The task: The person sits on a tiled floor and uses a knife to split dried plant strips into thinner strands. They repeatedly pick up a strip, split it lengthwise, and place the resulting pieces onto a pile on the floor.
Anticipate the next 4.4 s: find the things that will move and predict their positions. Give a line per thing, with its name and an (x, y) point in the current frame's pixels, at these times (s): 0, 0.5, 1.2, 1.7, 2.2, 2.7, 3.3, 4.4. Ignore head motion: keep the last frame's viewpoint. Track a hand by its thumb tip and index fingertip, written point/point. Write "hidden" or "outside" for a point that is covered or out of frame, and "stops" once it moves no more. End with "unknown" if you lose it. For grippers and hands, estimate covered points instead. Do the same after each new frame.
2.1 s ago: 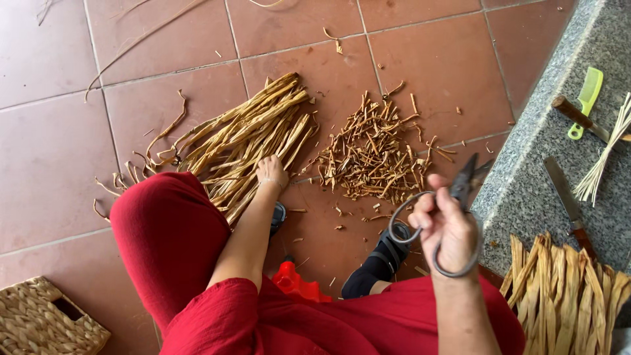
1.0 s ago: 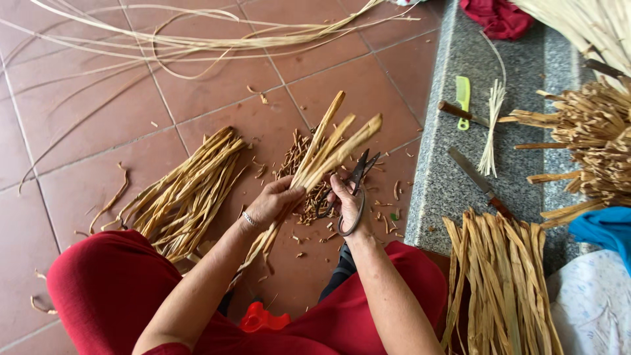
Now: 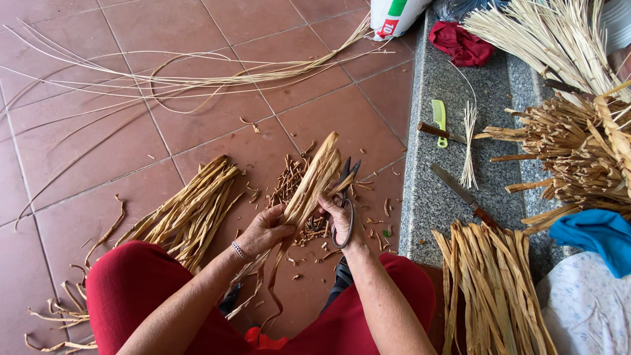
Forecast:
black metal scissors: (345, 195) (348, 195) (320, 220) (320, 210) (315, 216) (315, 218) (325, 208) (312, 217)
bunch of dried tan plant strips: (296, 212) (303, 211) (290, 230) (275, 224) (266, 222) stops
left hand: (293, 229)/(297, 219) (292, 224)/(299, 216) (304, 238)/(293, 198) (286, 213)/(289, 213) (281, 207)/(281, 211) (286, 211)/(284, 213) (286, 214)/(286, 215) (281, 215)/(281, 205)
right hand: (323, 196)/(327, 189) (327, 197)/(321, 193) (295, 220)/(299, 204) (309, 206)/(307, 201) (310, 211)/(305, 207) (312, 212)/(306, 214) (331, 202)/(318, 217) (312, 213)/(309, 229)

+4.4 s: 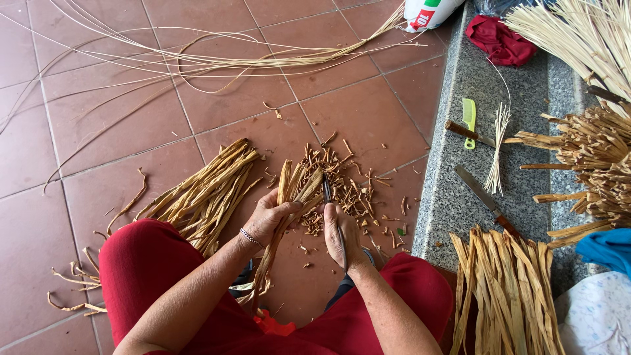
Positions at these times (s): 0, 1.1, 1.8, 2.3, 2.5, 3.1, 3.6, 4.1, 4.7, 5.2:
left hand: (299, 204)/(299, 194) (302, 203)/(307, 206) (303, 204)/(307, 207) (305, 207)/(308, 212) (304, 209)/(307, 216) (304, 212)/(307, 218) (290, 196)/(304, 191) (302, 208)/(306, 212) (305, 210)/(306, 218) (300, 206)/(303, 208)
right hand: (331, 205)/(325, 220) (319, 211)/(316, 217) (324, 209)/(317, 219) (325, 209)/(319, 211) (325, 208)/(323, 233) (339, 199)/(326, 212) (314, 215)/(315, 211) (320, 210)/(318, 212) (322, 208)/(317, 219) (342, 193)/(325, 206)

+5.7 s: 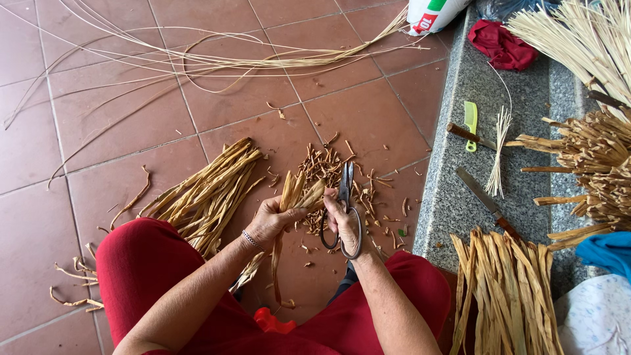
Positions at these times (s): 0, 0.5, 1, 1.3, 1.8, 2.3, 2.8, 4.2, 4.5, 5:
black metal scissors: (344, 202) (349, 203) (329, 209) (335, 206) (372, 197) (347, 228) (335, 254) (326, 216) (328, 209) (312, 222)
bunch of dried tan plant strips: (286, 212) (290, 216) (299, 211) (297, 217) (293, 207) (252, 179) (247, 176) (275, 198) (274, 193) (263, 180)
left hand: (304, 212)/(304, 208) (304, 210)/(310, 211) (308, 222)/(310, 188) (307, 229)/(313, 189) (295, 205)/(320, 205) (218, 137)/(226, 143) (217, 128)/(223, 128) (294, 203)/(302, 191) (287, 189)/(294, 191) (266, 176)/(278, 184)
right hand: (329, 197)/(325, 196) (336, 198)/(329, 191) (308, 216)/(310, 201) (316, 205)/(318, 205) (358, 192)/(353, 192) (330, 235)/(330, 228) (325, 260)/(327, 252) (315, 213)/(320, 194) (325, 208)/(321, 209) (333, 208)/(293, 216)

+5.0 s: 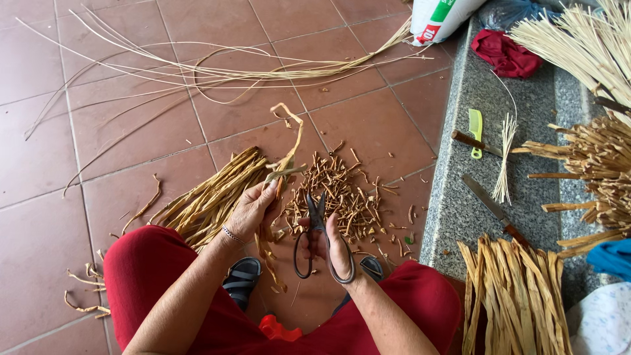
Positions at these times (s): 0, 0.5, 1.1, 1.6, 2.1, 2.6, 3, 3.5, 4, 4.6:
black metal scissors: (318, 229) (329, 223) (324, 218) (339, 210) (356, 203) (335, 225) (326, 219) (480, 269) outside outside
bunch of dried tan plant strips: (271, 187) (275, 200) (274, 206) (266, 204) (262, 212) (282, 196) (308, 203) (460, 241) outside outside
left hand: (274, 184)/(285, 191) (279, 198)/(279, 215) (274, 205)/(281, 222) (261, 203)/(289, 210) (254, 214)/(278, 224) (282, 197)/(292, 203) (306, 236)/(306, 223) (297, 229)/(301, 190) (313, 224)/(321, 200) (326, 222)/(334, 206)
right hand: (339, 215)/(300, 223) (346, 205)/(314, 218) (348, 201)/(307, 210) (361, 197)/(324, 199) (379, 189)/(339, 192) (320, 220)/(320, 215) (309, 219)/(312, 228) (463, 243)/(462, 242) outside outside

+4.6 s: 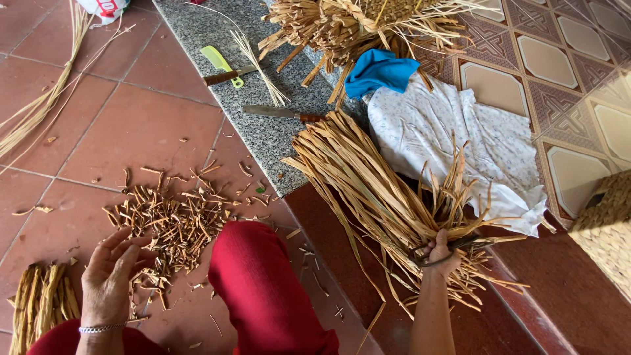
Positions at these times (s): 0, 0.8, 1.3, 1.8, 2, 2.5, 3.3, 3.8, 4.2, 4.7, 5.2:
black metal scissors: (449, 248) (269, 218) (79, 185) (76, 202) (72, 205) (56, 173) (58, 194) (63, 204) (64, 205) (61, 212) (65, 235)
bunch of dried tan plant strips: hidden hidden hidden (91, 336) (73, 322) (22, 205) (43, 226) (52, 229) (54, 238) (44, 243) (24, 253)
left hand: (130, 249)/(128, 230) outside (73, 327)/(59, 332) (107, 312)/(95, 317) (95, 291)/(88, 301) (36, 214)/(2, 189) outside/(29, 201) outside outside outside outside

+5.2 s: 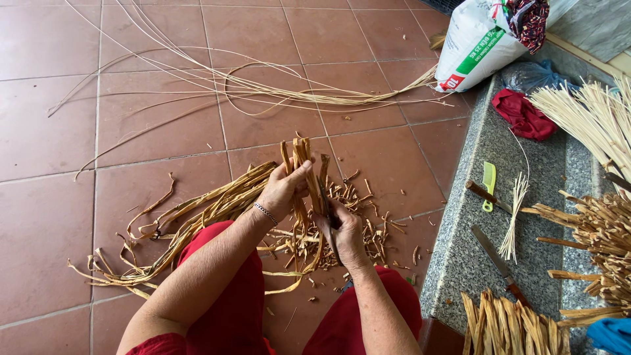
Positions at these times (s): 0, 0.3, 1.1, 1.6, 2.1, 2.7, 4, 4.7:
black metal scissors: (325, 215) (323, 215) (344, 215) (350, 212) (348, 218) (350, 218) (348, 221) (343, 219)
bunch of dried tan plant strips: (306, 202) (302, 202) (299, 210) (300, 213) stops
left hand: (308, 163)/(313, 162) (302, 166)/(309, 160) (319, 184)/(324, 179) (322, 188)/(325, 188) (323, 195)/(326, 190) (330, 202)/(331, 196) (325, 190)/(322, 187) (317, 182)/(326, 185)
right hand: (315, 216)/(318, 202) (312, 217)/(315, 200) (338, 209)/(329, 202) (352, 209)/(339, 225) (345, 210)/(338, 205) (351, 212)/(343, 228) (343, 217)/(337, 211) (337, 214)/(334, 212)

